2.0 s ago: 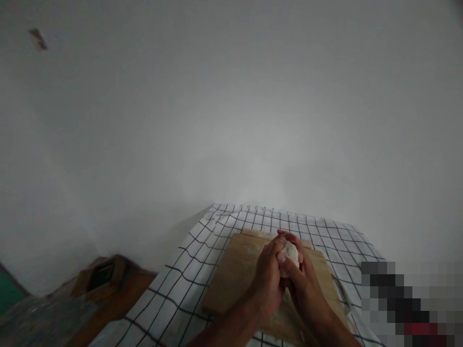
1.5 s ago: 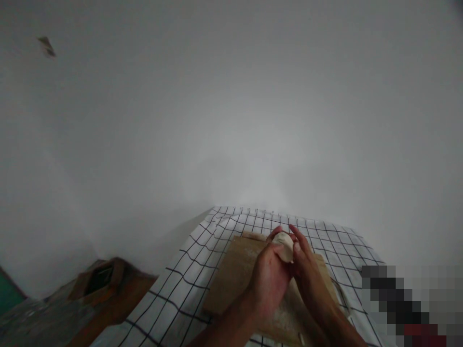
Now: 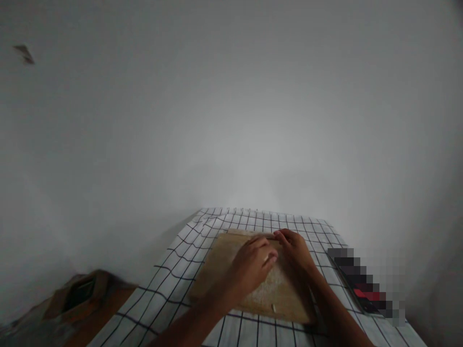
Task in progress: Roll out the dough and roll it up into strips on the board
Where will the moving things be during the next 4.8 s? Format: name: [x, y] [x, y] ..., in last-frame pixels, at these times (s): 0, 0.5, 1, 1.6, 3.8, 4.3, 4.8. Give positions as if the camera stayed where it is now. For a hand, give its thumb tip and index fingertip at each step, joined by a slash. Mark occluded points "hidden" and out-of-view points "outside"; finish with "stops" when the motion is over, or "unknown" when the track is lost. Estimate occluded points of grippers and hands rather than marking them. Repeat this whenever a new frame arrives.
white dough piece: [259, 254] [259, 255] [259, 255] [259, 255] [262, 267] [261, 263] [255, 260]
wooden rolling pin: [258, 233] [261, 236] [258, 238] [264, 236] [286, 226] [287, 226] [295, 229]
left hand: [274, 261]/[278, 262] [278, 315]/[278, 318] [221, 257]/[226, 257] [247, 240]/[247, 233] [283, 253]/[279, 249] [278, 245]/[278, 241] [275, 240]/[273, 232]
right hand: [277, 231]/[275, 240] [279, 232]/[276, 239] [277, 235]/[273, 241] [286, 229]/[281, 228] [299, 227]/[292, 249] [297, 226]/[293, 249] [300, 223]/[297, 246]

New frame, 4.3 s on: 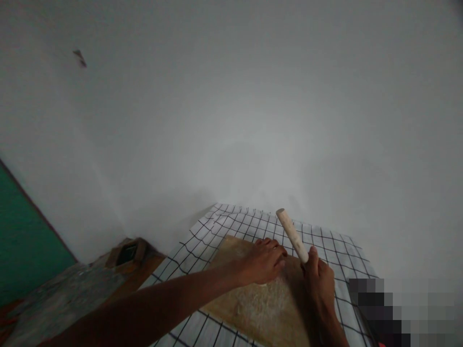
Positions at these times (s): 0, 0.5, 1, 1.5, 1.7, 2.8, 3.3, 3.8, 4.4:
white dough piece: [263, 281] [257, 278] [250, 274] [253, 271] [255, 271] [252, 271] [258, 265] [260, 267] [261, 269]
wooden rolling pin: [299, 247] [308, 253] [276, 265] [257, 264] [258, 269] [258, 266] [259, 268] [260, 272] [261, 277]
left hand: [285, 264]/[286, 259] [282, 259]/[282, 248] [260, 228]/[267, 228] [249, 245]/[255, 239] [250, 242]/[254, 233] unknown
right hand: [311, 250]/[302, 274] [315, 247]/[308, 272] [279, 252]/[289, 274] [269, 253]/[274, 266] [272, 258]/[272, 261] [273, 262]/[276, 267] [277, 263]/[279, 270] [271, 266]/[273, 257] [279, 266]/[276, 251]

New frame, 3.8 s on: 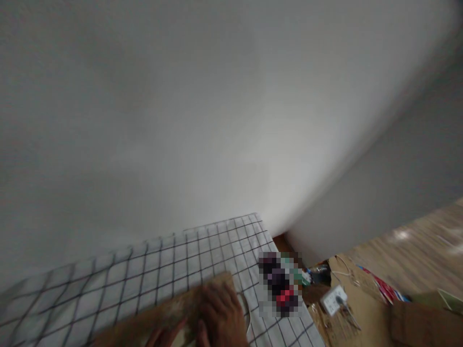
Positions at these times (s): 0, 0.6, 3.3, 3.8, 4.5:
white dough piece: [182, 346] [185, 341] outside outside outside
left hand: [181, 339]/[191, 309] outside/[187, 327] outside/[138, 342] outside/[143, 320] outside/[145, 324]
right hand: [197, 324]/[198, 304] [207, 324]/[200, 300] [188, 337]/[206, 340] [198, 331]/[194, 306] [197, 339]/[193, 305]

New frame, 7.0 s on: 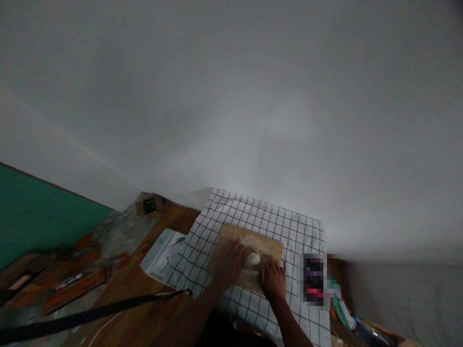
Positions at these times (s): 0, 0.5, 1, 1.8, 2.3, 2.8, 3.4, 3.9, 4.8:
wooden rolling pin: [250, 275] [250, 271] [249, 269] [249, 269] [249, 273] [250, 276] [253, 261] [250, 264] [249, 264]
left hand: [240, 261]/[246, 247] [238, 257]/[243, 247] [235, 256]/[242, 243] [238, 258]/[242, 243] [238, 254]/[243, 245] [252, 262]/[261, 257] [242, 248]/[247, 243] [242, 250]/[248, 238] [242, 252]/[250, 238]
right hand: [265, 268]/[263, 269] [265, 263]/[266, 270] [260, 256]/[262, 259] [264, 256]/[262, 244] [268, 270]/[267, 256] [265, 288]/[258, 278] [261, 262]/[264, 270] unknown

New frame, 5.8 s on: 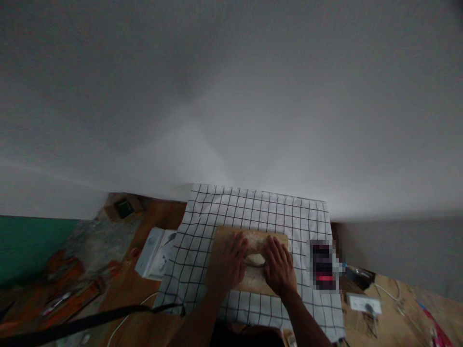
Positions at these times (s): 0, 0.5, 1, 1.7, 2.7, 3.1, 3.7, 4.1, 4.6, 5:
white dough piece: [255, 259] [255, 263] [257, 268] [256, 264] [256, 257] [255, 261] [251, 270] [251, 270] [251, 270] [251, 260]
wooden rolling pin: [254, 272] [253, 274] [256, 281] [254, 269] [252, 265] [252, 264] [247, 287] [250, 283] [256, 277] [256, 262]
left hand: [241, 260]/[249, 242] [245, 261]/[250, 244] [245, 262]/[251, 250] [245, 250]/[254, 236] [245, 250]/[253, 231] [246, 249]/[252, 235] [233, 273]/[236, 258] [235, 273]/[238, 258] [235, 273]/[240, 260] [237, 264]/[239, 249]
right hand: [268, 263]/[264, 246] [269, 264]/[269, 253] [273, 281]/[272, 288] [272, 269]/[273, 254] [268, 266]/[269, 248] [269, 265]/[269, 249] [262, 303]/[263, 284] [269, 300]/[266, 280] unknown

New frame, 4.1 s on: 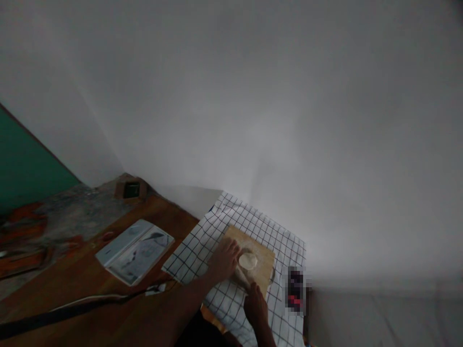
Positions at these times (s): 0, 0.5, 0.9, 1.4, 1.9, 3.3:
wooden rolling pin: [242, 276] [251, 266] [252, 259] [251, 255] [251, 261] [248, 272]
left hand: [237, 259]/[241, 249] [237, 259]/[242, 252] [239, 254]/[244, 244] [242, 255]/[248, 241] [243, 255]/[249, 240] [241, 259]/[247, 253]

